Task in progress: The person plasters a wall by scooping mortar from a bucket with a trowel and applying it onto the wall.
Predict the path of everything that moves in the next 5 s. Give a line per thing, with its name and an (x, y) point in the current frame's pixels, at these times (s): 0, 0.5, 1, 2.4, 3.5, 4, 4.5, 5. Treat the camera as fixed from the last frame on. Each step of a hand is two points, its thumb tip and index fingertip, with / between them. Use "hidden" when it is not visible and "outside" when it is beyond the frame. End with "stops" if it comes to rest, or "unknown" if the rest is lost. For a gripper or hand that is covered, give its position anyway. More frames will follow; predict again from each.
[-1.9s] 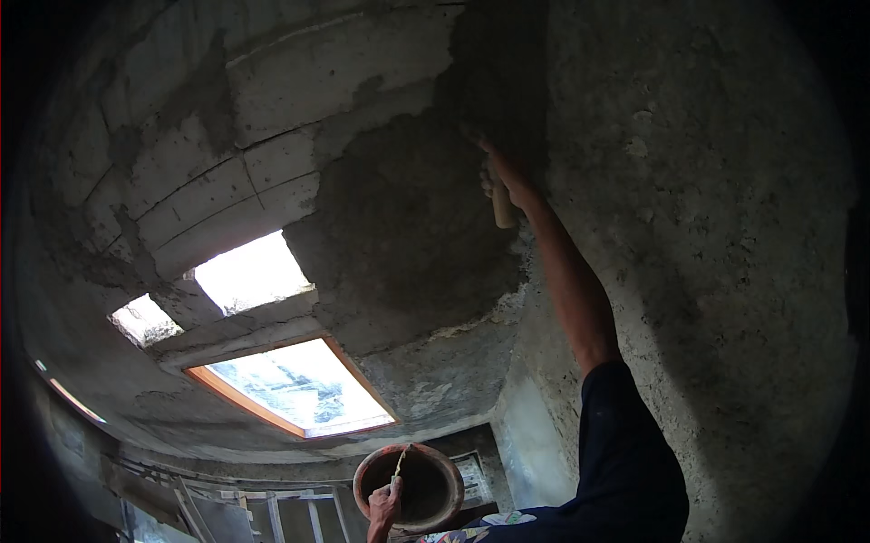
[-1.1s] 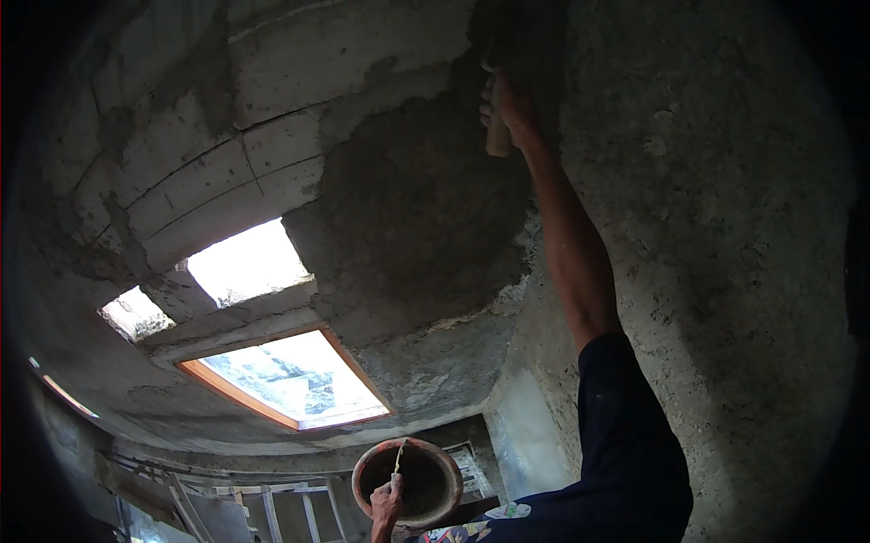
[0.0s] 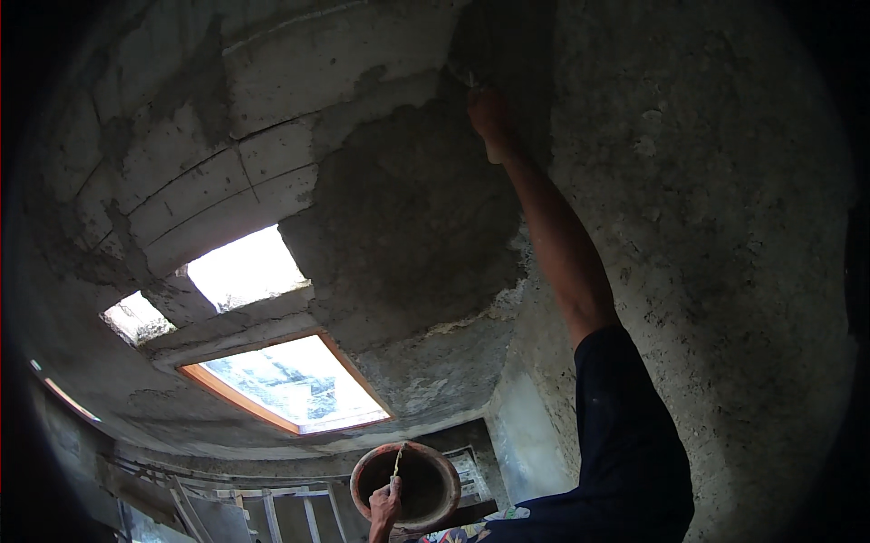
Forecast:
round reddish mortar bucket: (406, 487) (406, 486) (410, 484) (406, 486) (415, 489) (426, 499) (428, 503) (427, 495)
pointed trowel with wooden handle: (473, 76) (480, 116) (492, 92) (496, 92) (519, 437) (514, 462) (480, 505) (477, 494)
left hand: (398, 478)/(397, 499) (401, 477)/(398, 498) (404, 479)/(401, 499) (403, 480)/(400, 499) (415, 469)/(418, 491) (421, 476)/(426, 497) (406, 491)/(411, 508) (380, 488)/(384, 496)
right hand: (472, 88)/(481, 91) (487, 138)/(493, 142) (491, 109)/(498, 113) (497, 107)/(505, 110) (540, 465)/(548, 450) (534, 494)/(545, 478) (527, 517)/(530, 500) (507, 504)/(512, 487)

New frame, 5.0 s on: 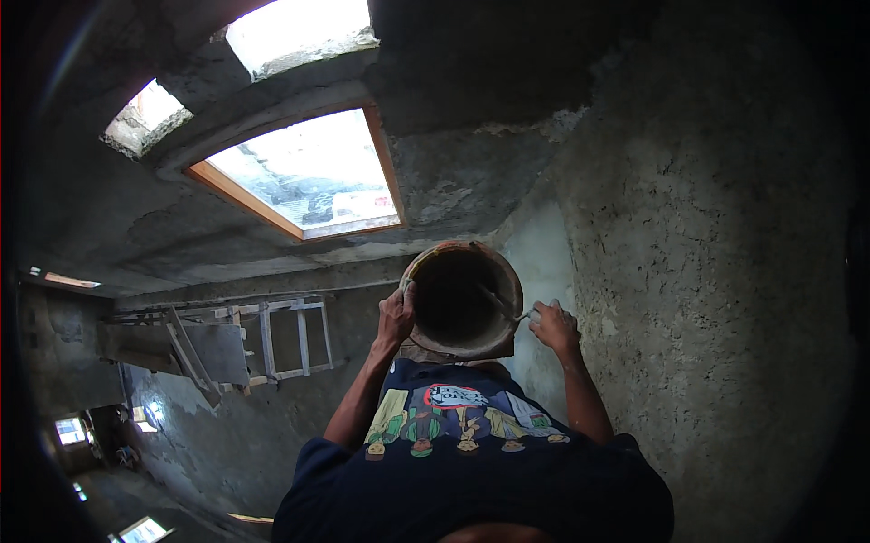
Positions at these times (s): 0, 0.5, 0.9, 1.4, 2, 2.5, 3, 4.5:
pointed trowel with wooden handle: (504, 310) (505, 326) (494, 305) (457, 324) (466, 321) (489, 276) (493, 88) (492, 7)
left hand: (413, 285)/(412, 297) (404, 290)/(405, 302) (405, 285)/(405, 297) (413, 283)/(412, 290) (406, 284)/(410, 293) (409, 284)/(410, 297) (411, 286)/(413, 291) (410, 282)/(408, 269)
right hand: (534, 326)/(540, 309) (524, 338)/(535, 330) (519, 323)/(527, 315) (483, 327)/(484, 319) (504, 335)/(509, 324) (505, 308)/(514, 297) (535, 126)/(541, 111) (509, 31)/(514, 42)

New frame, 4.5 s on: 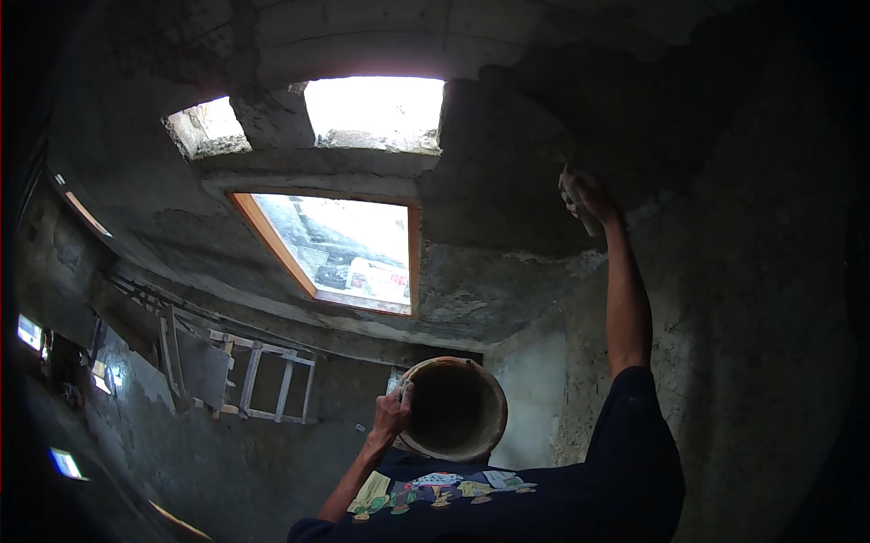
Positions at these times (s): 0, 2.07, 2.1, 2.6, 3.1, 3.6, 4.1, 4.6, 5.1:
pointed trowel with wooden handle: (555, 147) (535, 134) (537, 143) (542, 340) (455, 429) (441, 425) (452, 431) (475, 387) (507, 197)
left hand: (411, 385)/(412, 372) (413, 384)/(413, 373) (414, 383)/(414, 376) (412, 386)/(413, 374) (410, 388)/(407, 395) (410, 390)/(407, 397) (403, 388)/(404, 397) (402, 384)/(406, 391) (425, 392)/(423, 400)
right hand: (564, 175)/(565, 186) (533, 153)/(546, 154) (536, 160)/(548, 159) (558, 375)/(572, 366) (473, 434)/(485, 423) (460, 432)/(466, 424) (481, 451)/(485, 441) (494, 415)/(499, 399) (536, 233)/(544, 224)

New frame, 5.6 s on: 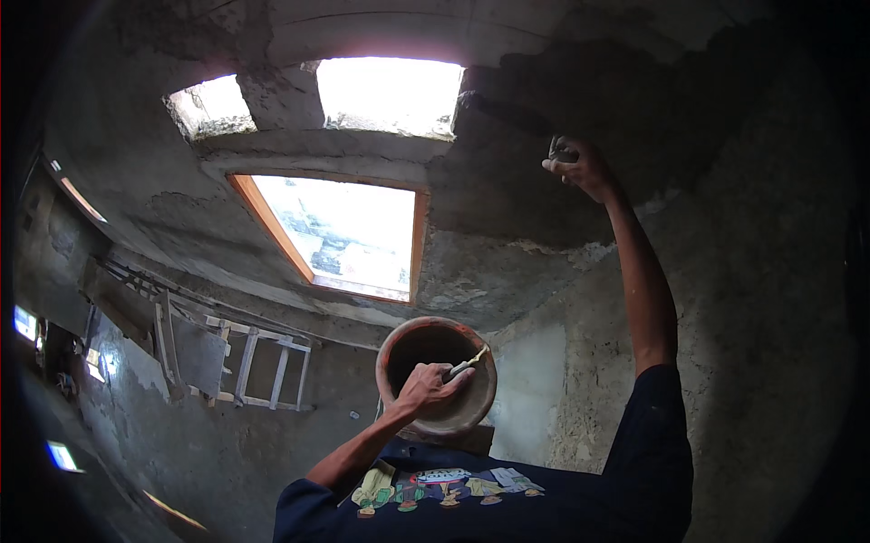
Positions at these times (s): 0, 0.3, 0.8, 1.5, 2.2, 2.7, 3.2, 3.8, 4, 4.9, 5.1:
round reddish mortar bucket: (436, 376) (412, 342) (399, 339) (405, 351) (401, 356) (402, 356) (418, 368) (432, 396) stops
pointed trowel with wooden handle: (527, 125) (530, 106) (537, 106) (539, 104) (563, 134) (571, 139) (547, 367) (450, 405) (438, 416) (424, 419) (430, 421)
left hand: (468, 371)/(449, 381) (447, 337)/(422, 356) (411, 310)/(399, 340) (432, 336)/(422, 353) (425, 341)/(420, 354) (429, 346)/(419, 358) (452, 355)/(439, 369) (435, 370)/(431, 396) (431, 369)/(425, 394) (417, 362)/(407, 388) (410, 358)/(399, 383)
right hand: (549, 164)/(558, 163) (549, 137)/(555, 140) (551, 124)/(558, 140) (549, 126)/(558, 118) (572, 160)/(577, 154) (575, 161)/(581, 158) (570, 392)/(587, 392) (463, 407)/(472, 395) (453, 415)/(459, 405) (451, 432)/(451, 415) (463, 439)/(461, 427)

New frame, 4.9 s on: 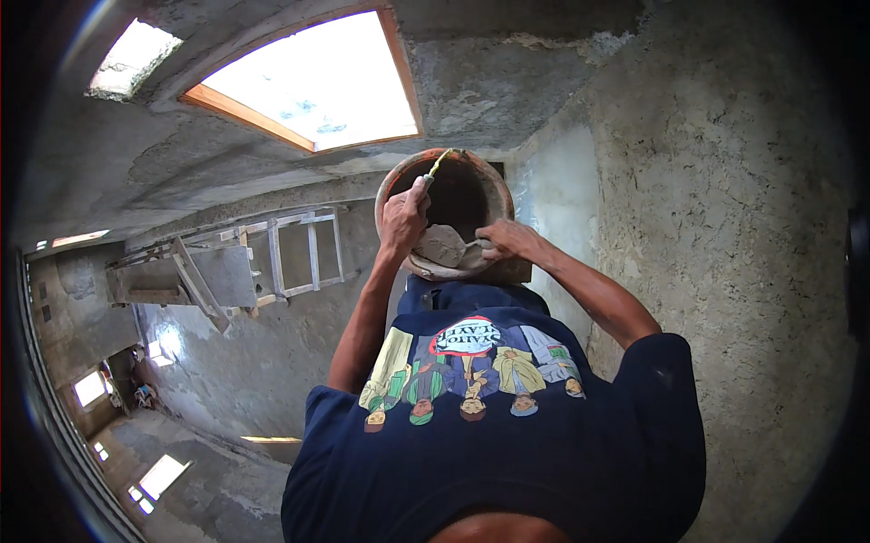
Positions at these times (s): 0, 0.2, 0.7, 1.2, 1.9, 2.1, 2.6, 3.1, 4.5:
round reddish mortar bucket: (444, 214) (445, 215) (441, 208) (406, 200) (403, 210) (407, 210) (401, 204) stops
pointed trowel with wooden handle: (453, 247) (460, 248) (513, 200) outside outside outside outside outside outside
right hand: (486, 256)/(481, 236) (499, 262)/(496, 249) (541, 224)/(543, 210) outside outside outside outside outside outside

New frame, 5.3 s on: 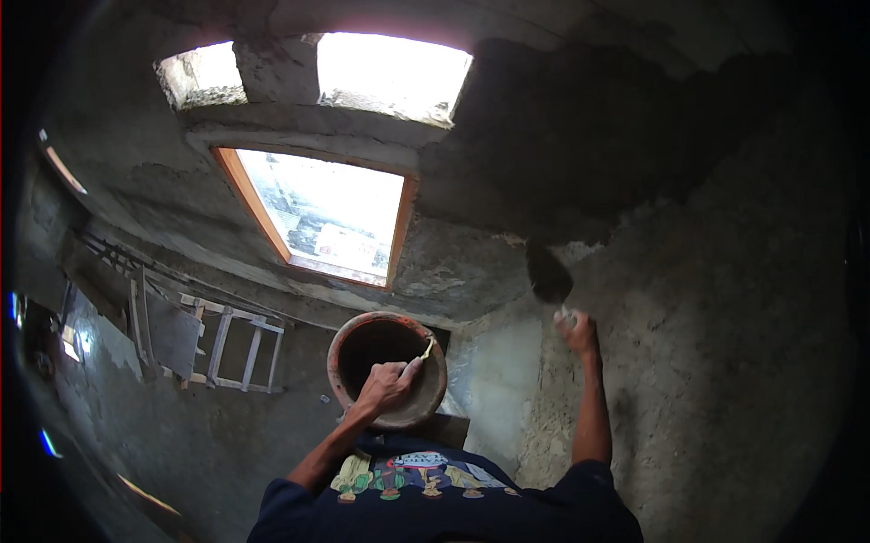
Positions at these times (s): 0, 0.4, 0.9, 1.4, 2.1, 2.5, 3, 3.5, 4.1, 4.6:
round reddish mortar bucket: (387, 369) (419, 381) (426, 391) (422, 388) (417, 384) (417, 385) (406, 380) (394, 375) stops
pointed trowel with wooden handle: (551, 281) (497, 392) (436, 396) (410, 394) (420, 400) (471, 353) (565, 143) (576, 93) (578, 118) (576, 101)
left hand: (419, 362)/(407, 379) (439, 363)/(420, 385) (413, 364)/(399, 387) (398, 363)/(389, 387) (382, 350)/(374, 376) (404, 355)/(399, 382) (435, 376)/(415, 389) (416, 366)/(401, 381) stops
right hand: (557, 316)/(569, 320) (518, 429)/(528, 420) (458, 418)/(466, 405) (432, 395)/(432, 393) (453, 419)/(456, 404) (492, 377)/(503, 367) (581, 192)/(588, 183) (590, 122)/(587, 130) (584, 155)/(587, 155) (579, 125)/(588, 127)

